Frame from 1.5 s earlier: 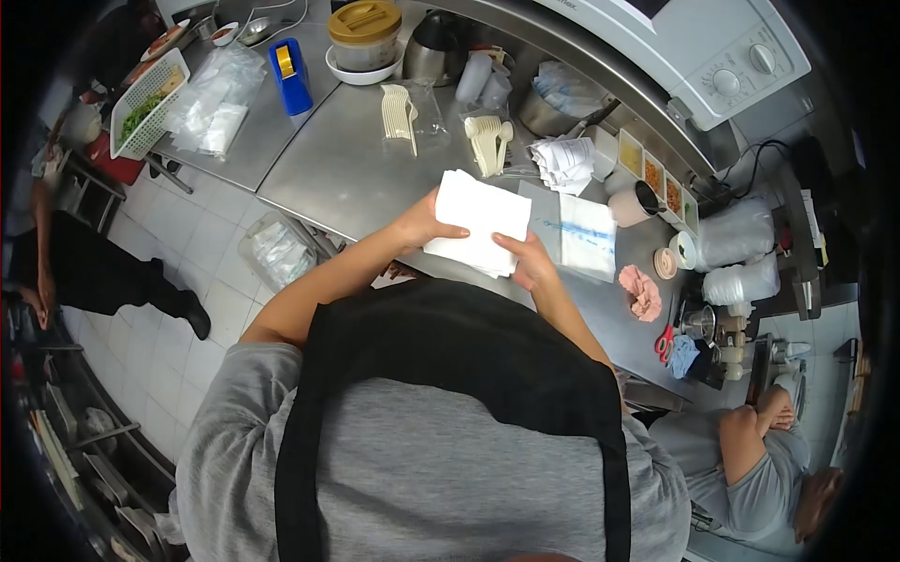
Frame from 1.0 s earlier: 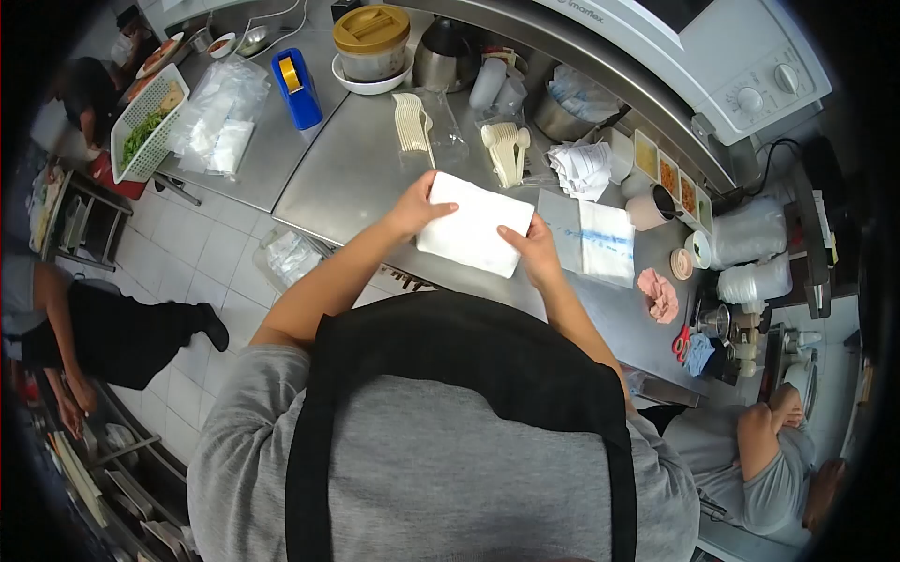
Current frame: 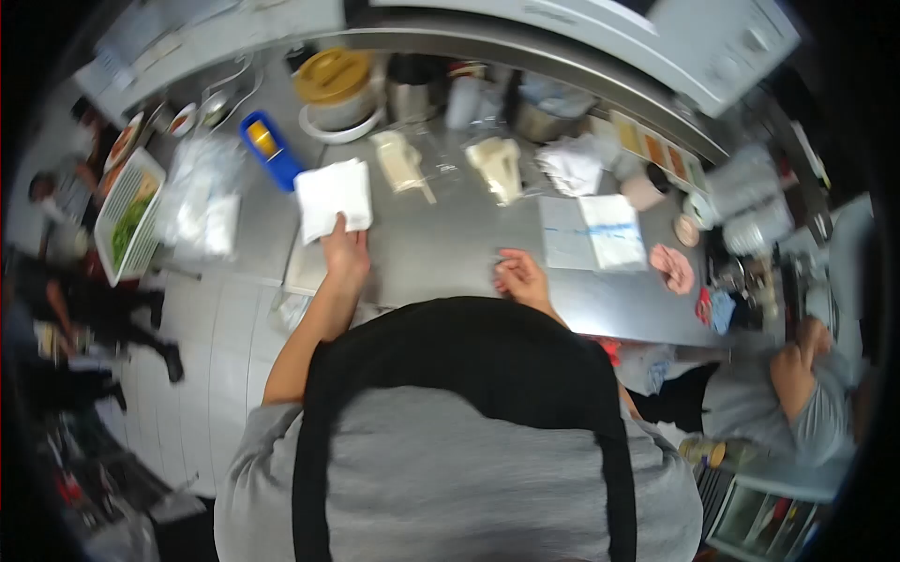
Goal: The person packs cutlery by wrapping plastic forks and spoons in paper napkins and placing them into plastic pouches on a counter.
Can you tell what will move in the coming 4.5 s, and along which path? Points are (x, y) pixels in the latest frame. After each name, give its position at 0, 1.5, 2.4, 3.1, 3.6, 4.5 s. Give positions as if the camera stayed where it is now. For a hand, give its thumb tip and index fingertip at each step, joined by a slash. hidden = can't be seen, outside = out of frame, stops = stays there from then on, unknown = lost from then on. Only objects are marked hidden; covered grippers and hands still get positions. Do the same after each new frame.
cream plastic fork: (420, 180) (420, 180) (420, 180) (425, 179) (521, 259) (521, 259)
cream plastic spoon: hidden hidden hidden hidden (517, 170) (535, 191)
left hand: (341, 215)/(340, 214) (540, 286)/(553, 241) (534, 275)/(546, 255) (453, 227)/(452, 222) (491, 268)/(505, 257) (473, 268)/(482, 243)
right hand: (499, 270)/(501, 253) (522, 269)/(510, 256) (520, 242)/(513, 233) (517, 194)/(520, 189) (526, 193)/(534, 195) (551, 216)/(560, 218)

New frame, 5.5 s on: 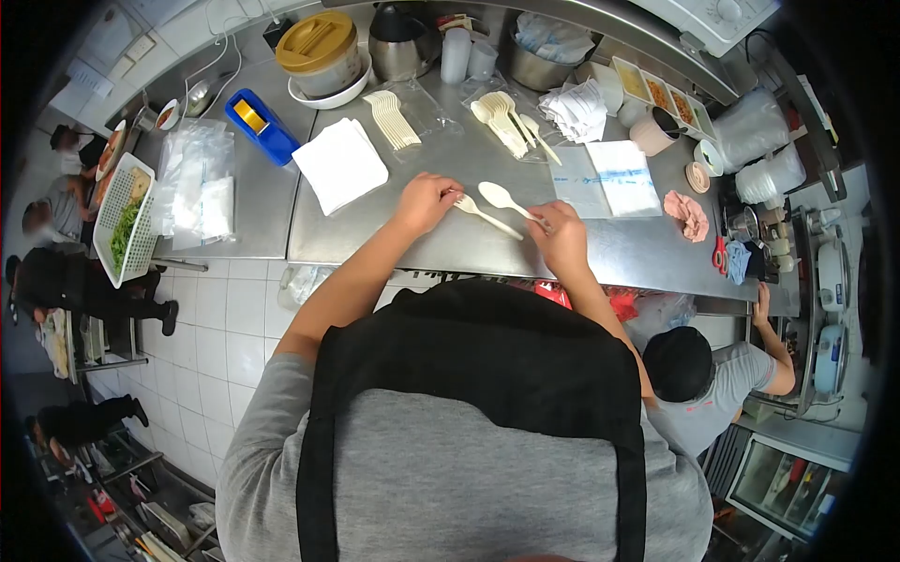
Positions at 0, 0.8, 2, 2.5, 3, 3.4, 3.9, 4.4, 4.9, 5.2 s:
cream plastic spoon: (509, 204) (487, 205) (487, 212) (464, 216) hidden hidden hidden hidden hidden hidden
white paper napkin: hidden hidden (466, 227) (464, 225) (464, 200) (461, 195) (480, 207) (678, 238) (670, 219) (644, 201)
clear plastic pouch with blue print: (575, 180) (575, 180) (575, 180) (575, 180) (575, 180) (575, 180) (575, 180) (582, 198) (583, 185) (570, 191)
left hand: (456, 197)/(458, 185) (375, 192)/(371, 169) (451, 278)/(468, 261) (444, 255)/(448, 246) (446, 192)/(442, 174) (438, 186)/(436, 176) (458, 190)/(454, 181) (627, 186)/(628, 175) (656, 217)/(658, 211) (646, 213)/(636, 195)
right hand: (530, 223)/(534, 214) (509, 223)/(510, 220) (517, 225)/(519, 218) (485, 236)/(486, 218) (487, 194)/(489, 188) (478, 180)/(479, 174) (480, 205)/(465, 172) (681, 249)/(674, 237) (671, 212)/(668, 214) (645, 191)/(641, 192)

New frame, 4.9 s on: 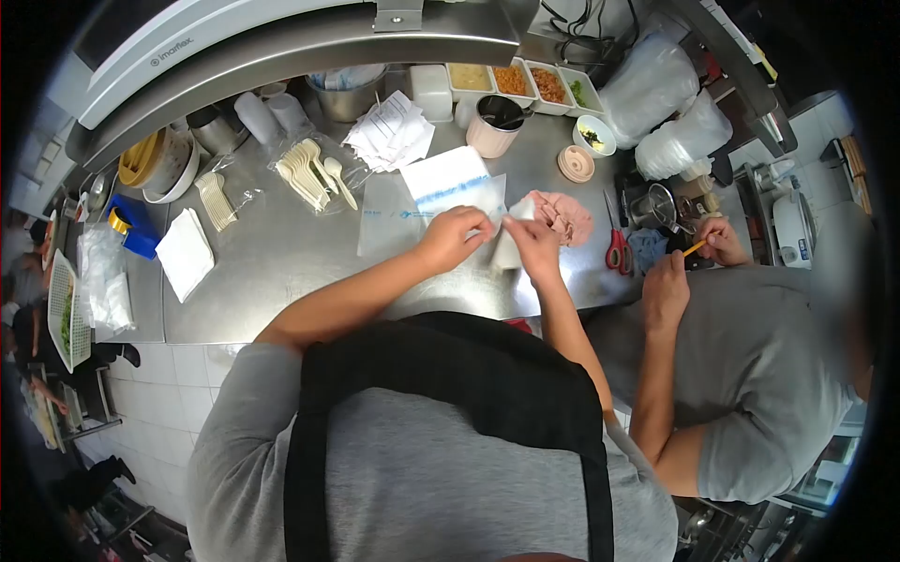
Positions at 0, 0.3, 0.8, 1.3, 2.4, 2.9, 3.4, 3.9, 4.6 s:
white paper napkin: (512, 235) (463, 224) (447, 252) (449, 260) (453, 267) (377, 211) (345, 244) (340, 288) (324, 275)
clear plastic pouch with blue print: (394, 221) (378, 232) (366, 226) (365, 229) (372, 233) (377, 182) (388, 222) (365, 263) (342, 257)
left hand: (481, 240)/(482, 233) (461, 241)/(448, 221) (437, 234)/(430, 230) (430, 247)/(416, 241) (428, 258)/(444, 229) (414, 273)/(453, 236) (348, 276)/(335, 233) (313, 249)/(307, 242) (304, 271)/(301, 255)
right hand: (509, 227)/(511, 227) (459, 213)/(459, 213) (451, 234)/(439, 233) (441, 258)/(445, 246) (462, 293)/(449, 277) (407, 242)/(387, 217) (349, 240)/(332, 239) (370, 301)/(344, 288) (355, 289)/(324, 268)

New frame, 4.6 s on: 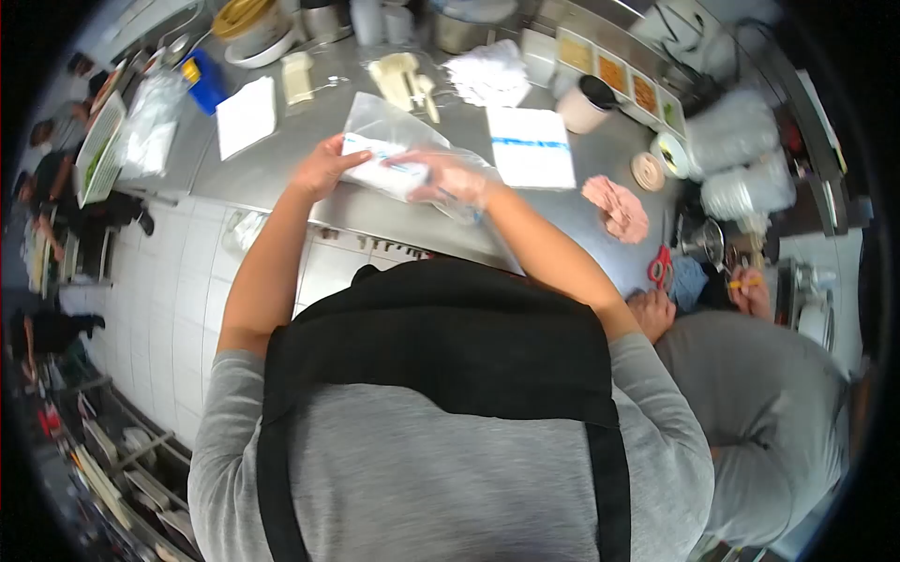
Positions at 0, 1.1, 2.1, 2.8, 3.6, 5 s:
white paper napkin: (384, 166) (145, 132) hidden hidden hidden hidden
clear plastic pouch with blue print: (408, 157) (146, 134) (157, 126) stops
cream plastic fork: hidden hidden hidden (332, 85) (396, 173) (396, 173)
cream plastic spoon: (427, 96) (427, 96) (427, 96) (427, 96) (427, 96) (446, 150)
white paper napkin: hidden hidden hidden hidden (257, 120) (309, 157)
left hand: (366, 155)/(367, 142) (147, 146)/(130, 149) (244, 133)/(244, 126) (242, 138)/(241, 131) (252, 131)/(255, 127) (293, 214)/(295, 194)
right hand: (410, 189)/(389, 156) (370, 166)/(371, 159) (308, 105)/(311, 102) (325, 103)/(332, 100) (388, 142)/(396, 130) (439, 175)/(453, 172)

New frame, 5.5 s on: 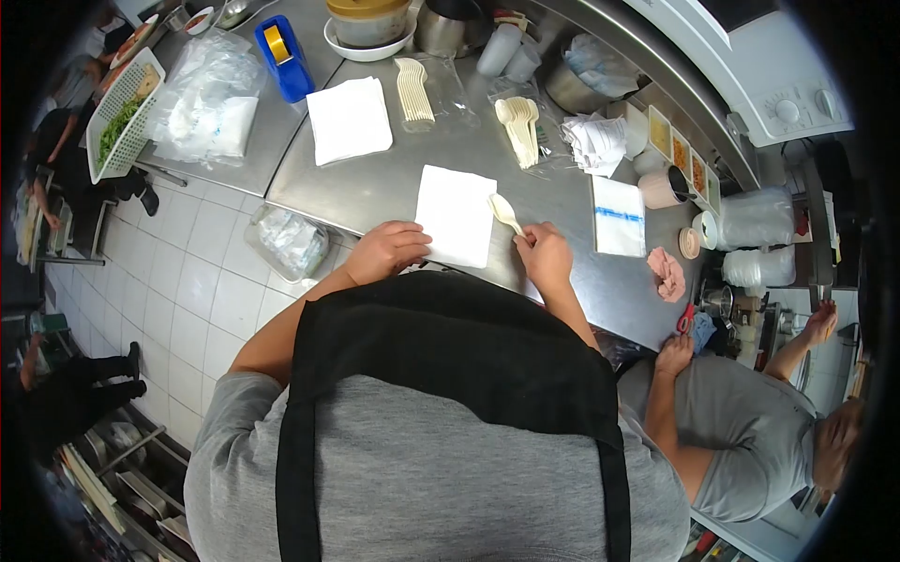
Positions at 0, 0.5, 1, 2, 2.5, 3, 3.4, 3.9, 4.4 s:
cream plastic spoon: (506, 215) (455, 206) hidden hidden hidden hidden hidden hidden hidden
white paper napkin: (456, 215) (455, 212) (461, 192) (610, 304) (629, 312) (624, 291) (626, 285) (619, 234) (608, 234)
left hand: (418, 260)/(426, 250) (429, 231)/(432, 227) (442, 182)/(445, 162) (649, 262)/(651, 260) (646, 242)/(646, 228) (621, 227)/(619, 222) (601, 200)/(602, 202) (616, 200)/(607, 194) (617, 205)/(602, 183)
right hand: (517, 239)/(523, 233) (472, 221)/(478, 210) (480, 185)/(484, 181) (614, 325)/(611, 307) (634, 337)/(632, 318) (631, 310)/(625, 297) (632, 299)/(627, 287) (632, 245)/(624, 229) (619, 227)/(613, 212)

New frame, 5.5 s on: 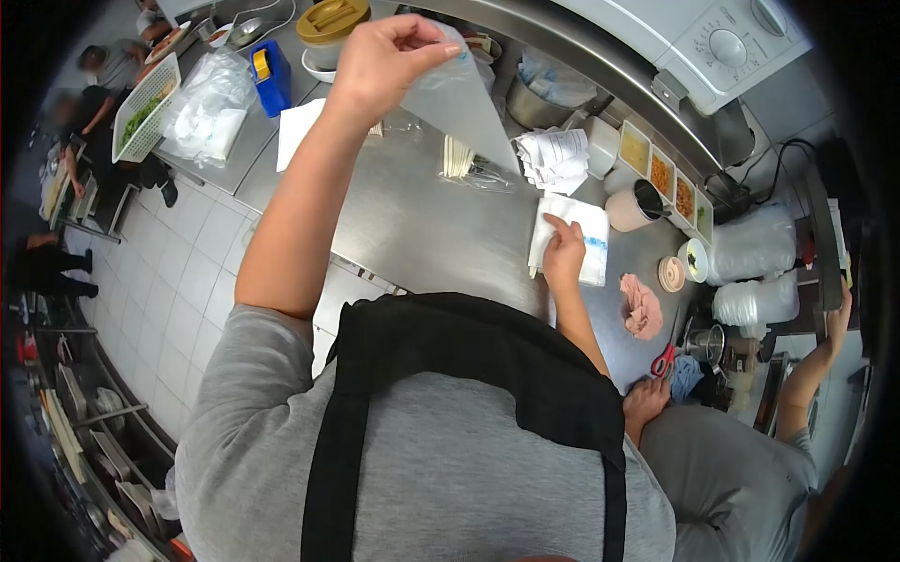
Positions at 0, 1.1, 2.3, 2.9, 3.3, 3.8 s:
white paper napkin: (547, 233) (520, 248) (514, 242) (480, 252) (468, 262) (464, 261)
clear plastic pouch with blue print: (457, 98) (438, 241) (483, 191) (511, 251) (502, 262) (492, 258)
left hand: (457, 62)/(449, 58) (476, 221)/(482, 223) (511, 269)/(557, 251) (491, 217)/(496, 182) (466, 220)/(474, 194) (456, 228)/(465, 198)
right hand: (557, 238)/(546, 219) (520, 245)/(524, 248) (517, 256)/(519, 235) (492, 276)/(484, 240) (483, 280)/(464, 255) (490, 293)/(471, 273)

